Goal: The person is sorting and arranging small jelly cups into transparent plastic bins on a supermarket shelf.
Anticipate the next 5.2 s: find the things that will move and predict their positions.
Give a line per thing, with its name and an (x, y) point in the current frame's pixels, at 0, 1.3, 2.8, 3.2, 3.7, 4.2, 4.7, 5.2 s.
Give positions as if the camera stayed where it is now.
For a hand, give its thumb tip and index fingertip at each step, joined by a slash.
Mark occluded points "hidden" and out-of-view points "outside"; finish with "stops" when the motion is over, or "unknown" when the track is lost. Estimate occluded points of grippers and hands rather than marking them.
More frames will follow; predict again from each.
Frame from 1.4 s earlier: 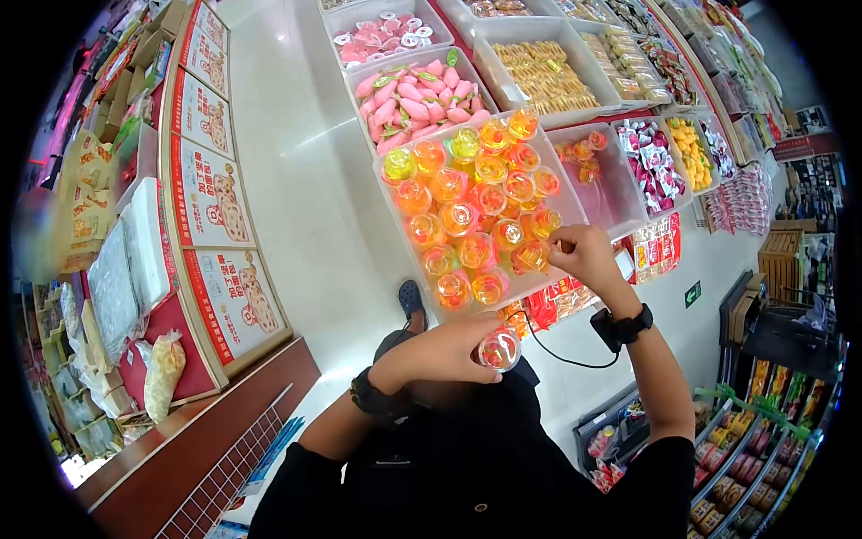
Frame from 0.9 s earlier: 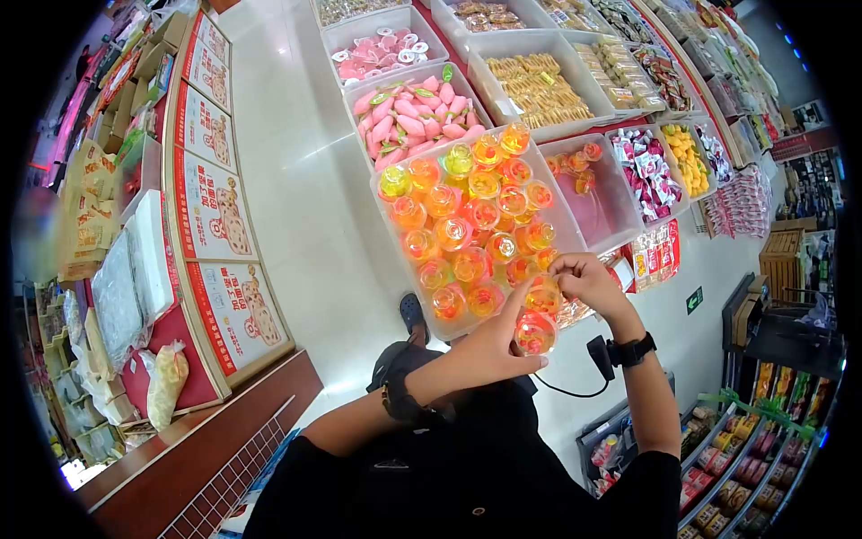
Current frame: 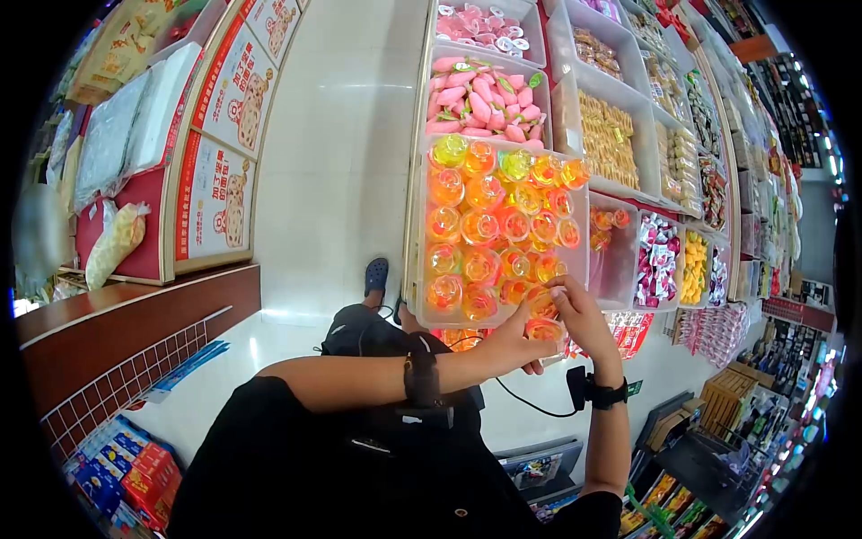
orange-pink jelly cup: (544, 333) (536, 336) (569, 337) (580, 314) (557, 300) stops
left hand: (560, 345)/(548, 308) (549, 346)/(534, 309) (578, 324)/(575, 329) (578, 303)/(583, 316) (548, 343)/(547, 351) (537, 358)/(524, 367) (529, 436)/(504, 435) (595, 373)/(594, 374)
right hand: (553, 290)/(550, 283) (549, 312)/(569, 290) (566, 352)/(596, 317) (575, 323)/(592, 295) (563, 311)/(567, 294) (584, 314)/(598, 289) (564, 426)/(552, 439) (587, 411)/(578, 425)

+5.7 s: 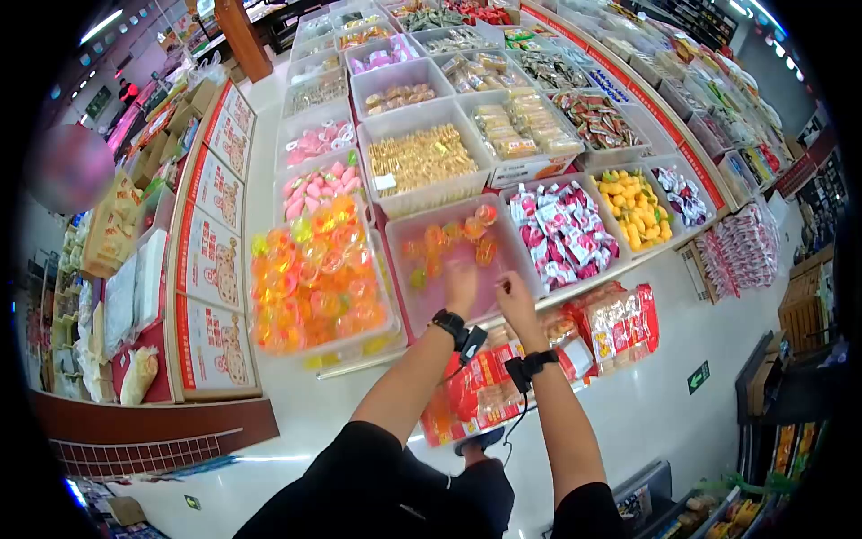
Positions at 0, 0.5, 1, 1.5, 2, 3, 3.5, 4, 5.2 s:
green jelly cup: (418, 279) (428, 276) (437, 273) (471, 336) (368, 408) (267, 247) (314, 240) stops
orange jelly cup: (485, 251) (476, 234) (486, 270) (500, 327) (428, 399) (323, 258) (344, 238) (344, 230) hidden
left hand: (469, 265)/(459, 261) (439, 267)/(426, 258) (443, 280)/(432, 272) (470, 332)/(477, 328) (364, 431)/(382, 402) (264, 257)/(264, 233) (312, 247)/(307, 230) (312, 248)/(306, 226) (266, 496)/(272, 489)
right hand: (495, 286)/(497, 280) (475, 261)/(485, 238) (467, 294)/(471, 292) (498, 332)/(503, 315) (421, 402)/(434, 384) (299, 266)/(322, 240) (335, 252)/(342, 222) (337, 233)/(347, 203) outside

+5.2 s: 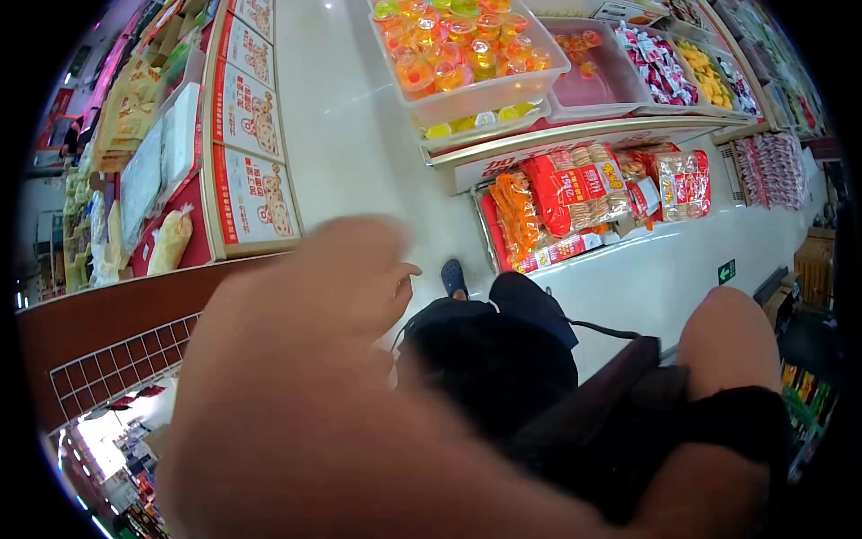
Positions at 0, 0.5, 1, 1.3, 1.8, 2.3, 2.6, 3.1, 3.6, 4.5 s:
orange jelly cup: hidden (555, 69) (555, 69) (555, 77) (561, 64) (572, 46) (581, 29) (519, 23) (466, 24) (486, 19)
orange-yellow jelly cup: (587, 69) (587, 69) (587, 69) (588, 70) (603, 73) (618, 77) (570, 10) (486, 9) (486, 13) (513, 21)
left hand: (413, 290)/(420, 278) (623, 230)/(624, 206) (579, 66)/(563, 59) (565, 75)/(549, 69) (567, 88)/(554, 80) (595, 86)/(592, 81) (591, 30)/(584, 13) (454, 8)/outside (457, 18)/(459, 2) (564, 49)/(549, 35)
right hand: (408, 518)/(367, 512) (668, 168)/(660, 155) (617, 80)/(615, 72) (586, 69)/(586, 55) (575, 91)/(580, 85) (622, 69)/(621, 60) (585, 2)/outside (493, 8)/outside (486, 10)/outside (597, 50)/(591, 30)

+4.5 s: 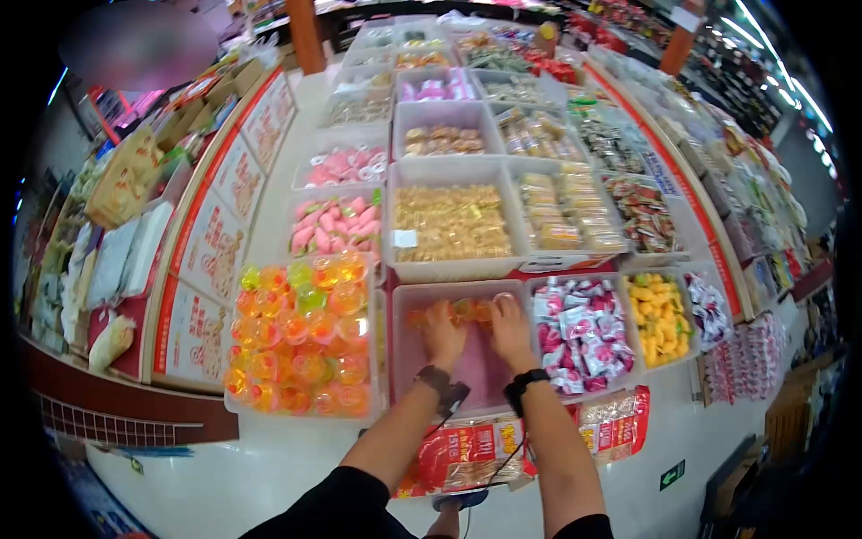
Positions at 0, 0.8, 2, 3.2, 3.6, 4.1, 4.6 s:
orange-yellow jelly cup: (442, 313) (488, 361) (308, 349) (325, 327) (331, 337) (320, 340) (312, 347)
left hand: (460, 321)/(447, 302) (479, 371)/(465, 343) (273, 372)/(272, 347) (281, 344)/(285, 338) (286, 370)/(278, 335) (285, 372)/(289, 336) (286, 381)/(291, 344)
right hand: (497, 327)/(496, 301) (497, 341)/(499, 331) (348, 322)/(348, 313) (290, 361)/(299, 341) (298, 351)/(304, 342) (302, 348)/(306, 346) (304, 354)/(307, 354)

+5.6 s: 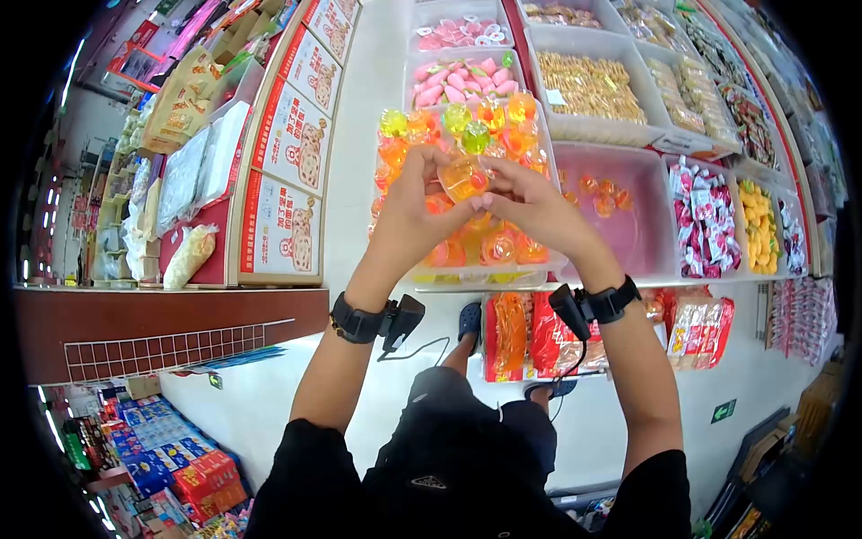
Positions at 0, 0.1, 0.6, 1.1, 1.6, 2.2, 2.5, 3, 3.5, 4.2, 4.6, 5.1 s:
orange-yellow jelly cup: (465, 179) (465, 180) (479, 208) (463, 214) stops
orange-yellow jelly cup: hidden hidden hidden hidden (593, 201) (593, 226) (593, 244) (590, 289) (491, 243) (500, 250) (495, 247) hidden
orange-pink jelly cup: hidden hidden hidden (608, 202) (608, 202) (592, 200) (605, 210) (636, 237) (576, 265) (570, 238) (556, 211) (541, 187)
left hand: (481, 207)/(457, 161) (479, 204)/(457, 158) (470, 224)/(467, 184) (475, 220)/(469, 184) (609, 213)/(601, 202) (589, 216)/(582, 208) (605, 220)/(588, 205) (599, 310)/(601, 267) (496, 259)/(496, 220) (509, 269)/(516, 233) (508, 265)/(503, 220) (519, 196)/(524, 174)
right hand: (480, 203)/(474, 169) (480, 196)/(474, 166) (494, 196)/(483, 180) (619, 182)/(618, 169) (639, 230)/(645, 208) (594, 212)/(593, 193) (601, 243)/(600, 233) (649, 230)/(635, 224) (593, 238)/(572, 238) (579, 227)/(572, 216) (555, 222)/(560, 184) (527, 203)/(549, 156)

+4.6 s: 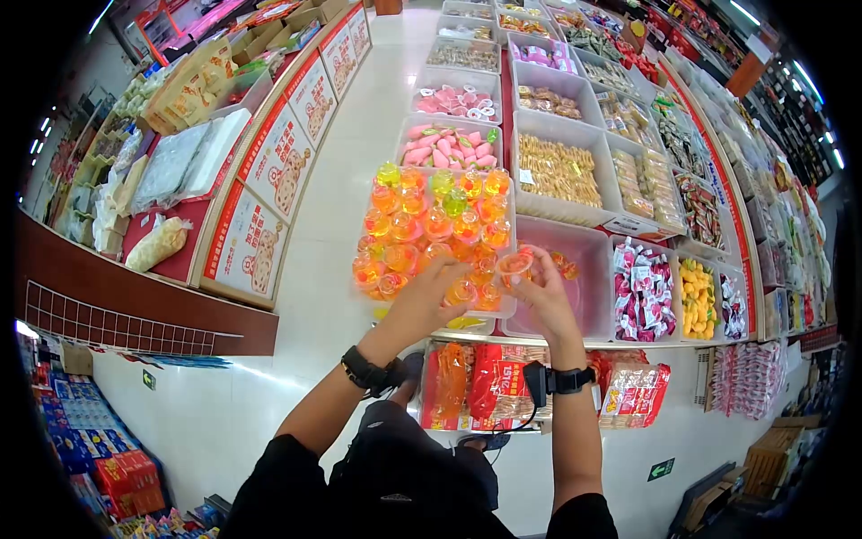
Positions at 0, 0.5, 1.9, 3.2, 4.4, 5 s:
orange-pink jelly cup: (515, 267) (507, 248) (491, 257) (498, 239) (493, 262) (493, 262)
left hand: (469, 306)/(470, 271) (486, 254)/(492, 237) (477, 258)/(477, 249) (502, 259)/(501, 229) (547, 316)/(551, 294) (548, 268)/(548, 251)
right hand: (511, 277)/(519, 249) (490, 261)/(513, 226) (486, 276)/(494, 237) (517, 234)/(513, 228) (582, 317)/(577, 313) (571, 286)/(579, 267)

